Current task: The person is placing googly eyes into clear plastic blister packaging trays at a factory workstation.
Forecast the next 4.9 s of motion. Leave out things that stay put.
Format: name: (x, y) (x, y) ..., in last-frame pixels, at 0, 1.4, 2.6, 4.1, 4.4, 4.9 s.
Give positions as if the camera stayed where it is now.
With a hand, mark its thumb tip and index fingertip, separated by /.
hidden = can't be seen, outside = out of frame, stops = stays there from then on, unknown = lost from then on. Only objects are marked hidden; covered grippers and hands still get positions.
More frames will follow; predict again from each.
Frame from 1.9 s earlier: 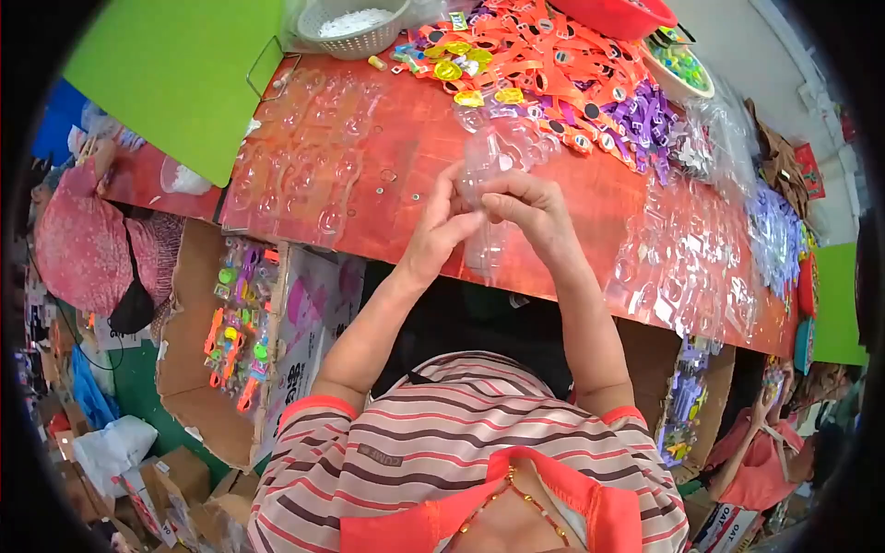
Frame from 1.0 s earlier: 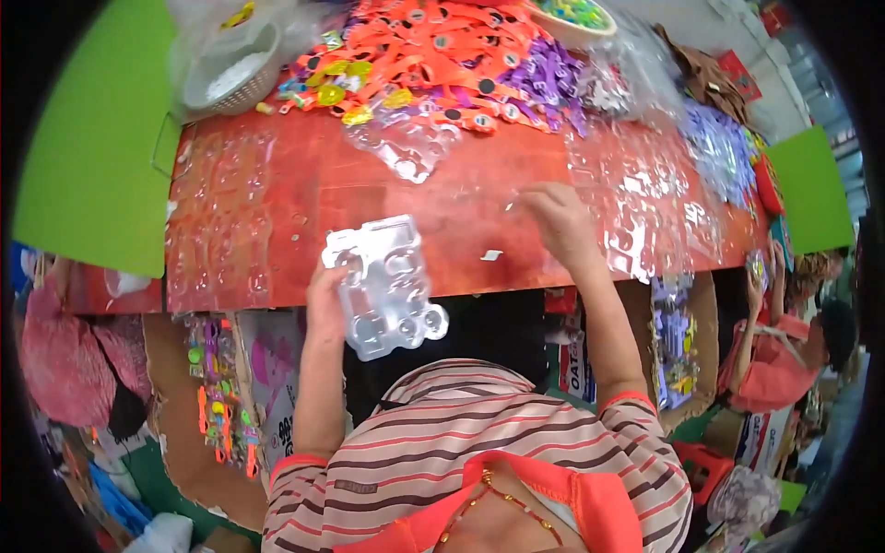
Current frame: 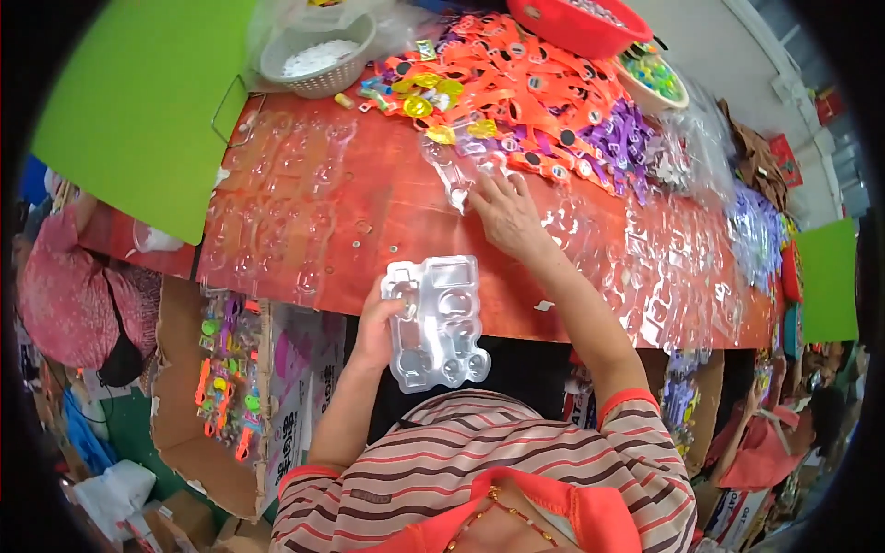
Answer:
stack of clear blister trays: (436, 322) (366, 160) (440, 101) stops
clear plastic blister tray: (463, 163) (491, 200) (449, 273) (386, 244) (382, 196) (380, 178)
clear plastic blister tray: hidden hidden hidden (702, 292) (640, 309) (559, 332)
left hand: (399, 302)/(408, 276) (300, 165)/(307, 134) (453, 289)/(446, 227) (354, 224)/(350, 197) (372, 164)/(360, 147) (408, 191)/(403, 157)
right hand: (490, 211)/(475, 191) (530, 215)/(522, 188) (465, 278)/(455, 276) (722, 309)/(716, 298) (675, 302)/(668, 306) (601, 295)/(594, 298)

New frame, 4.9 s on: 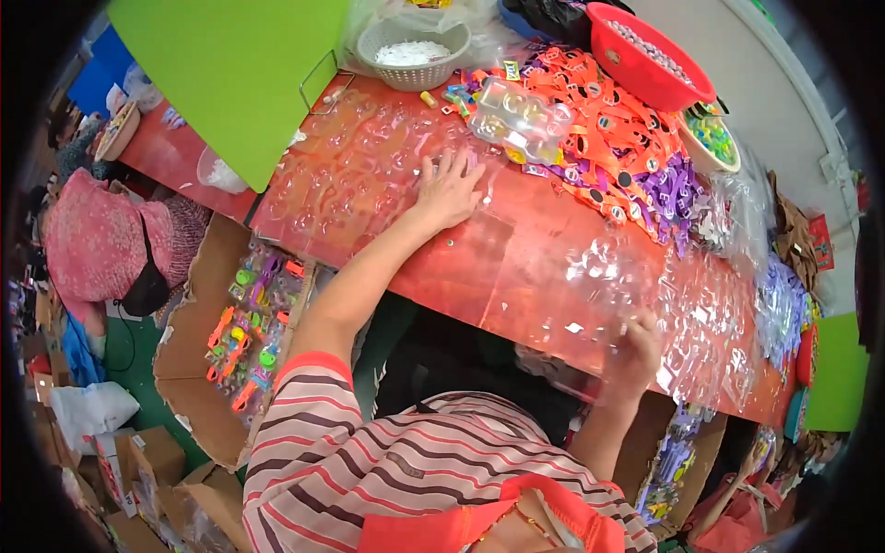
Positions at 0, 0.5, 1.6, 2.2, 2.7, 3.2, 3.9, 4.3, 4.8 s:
clear plastic blister tray: (581, 362) (492, 288) (442, 272) (439, 304) (477, 349) (391, 335) (391, 335) hidden hidden
left hand: (476, 195)/(479, 164) (465, 291)/(447, 226) (382, 286)/(376, 245) (393, 309)/(389, 265) (438, 301)/(467, 258) (472, 328)/(478, 311) (383, 350)/(385, 346) (414, 380)/(414, 382) (415, 366)/(417, 365)
right hand: (632, 324)/(625, 326) (512, 326)/(515, 319) (480, 243)/(477, 228) (458, 282)/(458, 261) (489, 291)/(492, 293) (488, 297)/(485, 293) (453, 310)/(455, 268) (453, 326)/(464, 276) (473, 308)/(479, 272)

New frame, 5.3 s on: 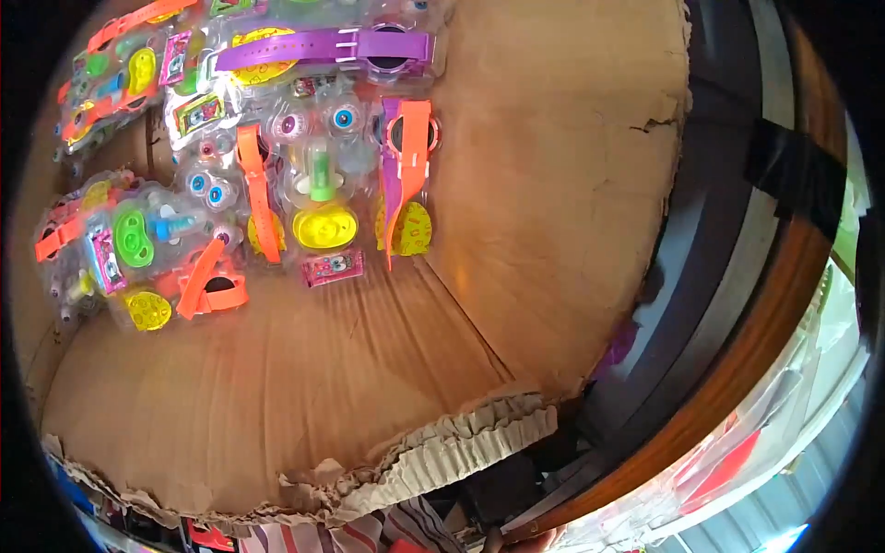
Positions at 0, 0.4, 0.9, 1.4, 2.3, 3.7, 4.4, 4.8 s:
clear plastic blister tray: (560, 519) (560, 519) (560, 519) (560, 519) (560, 519) (589, 471) (573, 495) (580, 485)
clear plastic blister tray: hidden hidden (268, 480) outside (592, 540) (603, 512) stops
clear plastic blister tray: hidden hidden hidden hidden hidden outside (541, 544) (552, 526)
left hand: (378, 254)/(380, 255) (340, 311)/(341, 313) (217, 428)/(216, 406) outside (552, 517)/(605, 505) (618, 465)/(627, 450) (591, 504)/(612, 496) (514, 531)/(533, 526)
right hand: (526, 480)/(580, 474) (508, 521)/(562, 510) outside (533, 548)/(544, 530) (344, 411)/(346, 396) (516, 548)/(534, 547) (543, 527)/(557, 524) (552, 523)/(561, 520)

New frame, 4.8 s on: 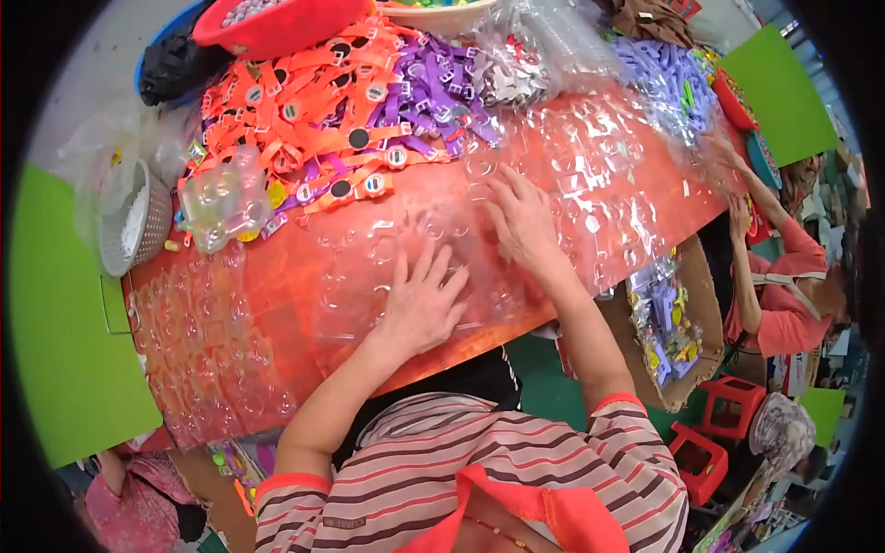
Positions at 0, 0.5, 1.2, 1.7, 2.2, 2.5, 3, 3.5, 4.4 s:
stack of clear blister trays: (225, 200) (225, 200) (225, 200) (225, 200) (225, 200) (225, 200) (225, 200) (225, 200) (201, 197)
clear plastic blister tray: (445, 249) (440, 212) (432, 212) (439, 216) stops
left hand: (461, 305)/(461, 269) (434, 230)/(431, 202) (439, 220)/(440, 193) (444, 244)/(448, 213) (443, 250)/(448, 219) (441, 248)/(446, 219) (445, 249)/(449, 220) (451, 249)/(454, 219) (260, 291)/(227, 265)
right hand: (494, 204)/(496, 180) (524, 188)/(529, 184) (447, 130)/(453, 127) (445, 123)/(447, 121) (440, 123)/(439, 117) (442, 115)/(446, 109) (437, 149)/(435, 138) (420, 149)/(420, 139) (238, 188)/(236, 180)

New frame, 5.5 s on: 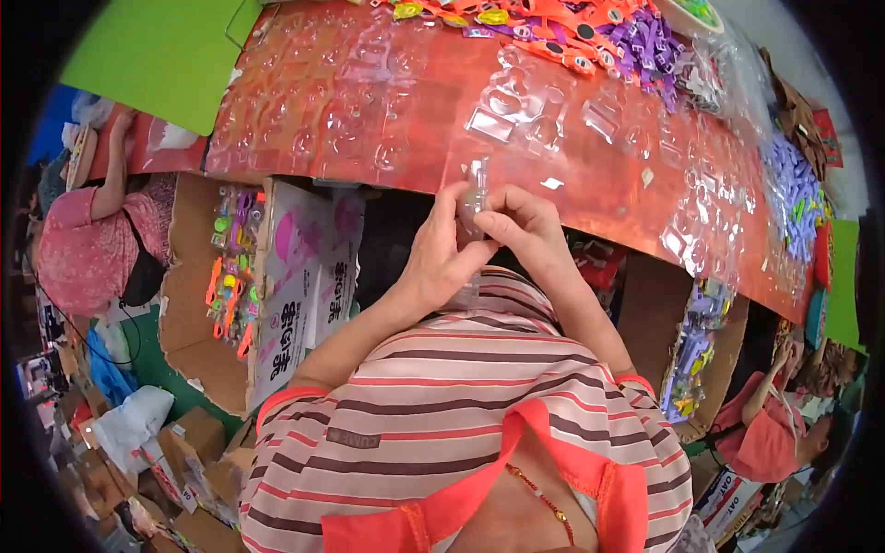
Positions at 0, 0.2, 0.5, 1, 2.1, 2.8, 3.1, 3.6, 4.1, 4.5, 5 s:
stack of clear blister trays: (472, 232) (474, 243) (474, 242) (473, 235) (506, 194) (498, 188) (487, 195) (471, 209) (492, 221) (488, 222) (495, 225)
clear plastic blister tray: (519, 105) (519, 105) (519, 105) (519, 105) (519, 105) (519, 105) (519, 105) (538, 122) (550, 95) stops
clear plastic blister tray: hidden hidden hidden (553, 222) (603, 31) (464, 54) stops
left hand: (495, 243)/(473, 192) (493, 250)/(476, 186) (492, 240)/(487, 184) (440, 222)/(450, 184) (512, 152)/(528, 139) (497, 174)/(519, 162) (477, 174)/(500, 158) (446, 178)/(457, 157) (471, 178)/(489, 154) (461, 181)/(478, 159) (467, 185)/(482, 161)
right hand: (481, 219)/(480, 216) (491, 225)/(486, 224) (500, 223)/(491, 224) (548, 225)/(543, 228) (618, 70)/(615, 59) (526, 79)/(508, 69) (532, 76)/(511, 67) (537, 151)/(539, 129) (546, 115)/(550, 105) (546, 125)/(545, 108) (541, 107)/(544, 96)

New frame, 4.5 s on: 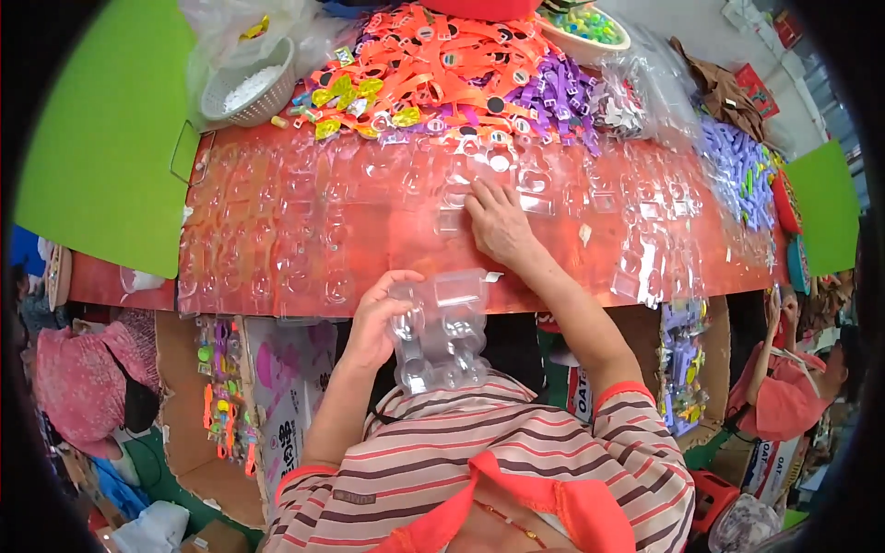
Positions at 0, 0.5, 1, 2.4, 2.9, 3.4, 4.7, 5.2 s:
stack of clear blister trays: (440, 332) (447, 332) (446, 334) (448, 327) (463, 343) (462, 359) (406, 372) (440, 363)
clear plastic blister tray: (474, 187) (472, 184) (472, 186) (458, 172) (473, 178) stops
clear plastic blister tray: hidden hidden hidden hidden hidden hidden (537, 319) (555, 269)
left hand: (406, 302)/(417, 276) (412, 304)/(422, 276) (412, 308)/(419, 278) (425, 329)/(418, 277) (470, 344)/(446, 277) (469, 355)/(454, 289) (356, 357)/(366, 312) (403, 373)/(409, 317)
right hand: (477, 217)/(472, 201) (469, 201)/(469, 189) (476, 202)/(470, 188) (473, 179)/(470, 163) (459, 328)/(458, 326) (469, 336)/(462, 342) (576, 321)/(568, 310) (602, 298)/(593, 286)

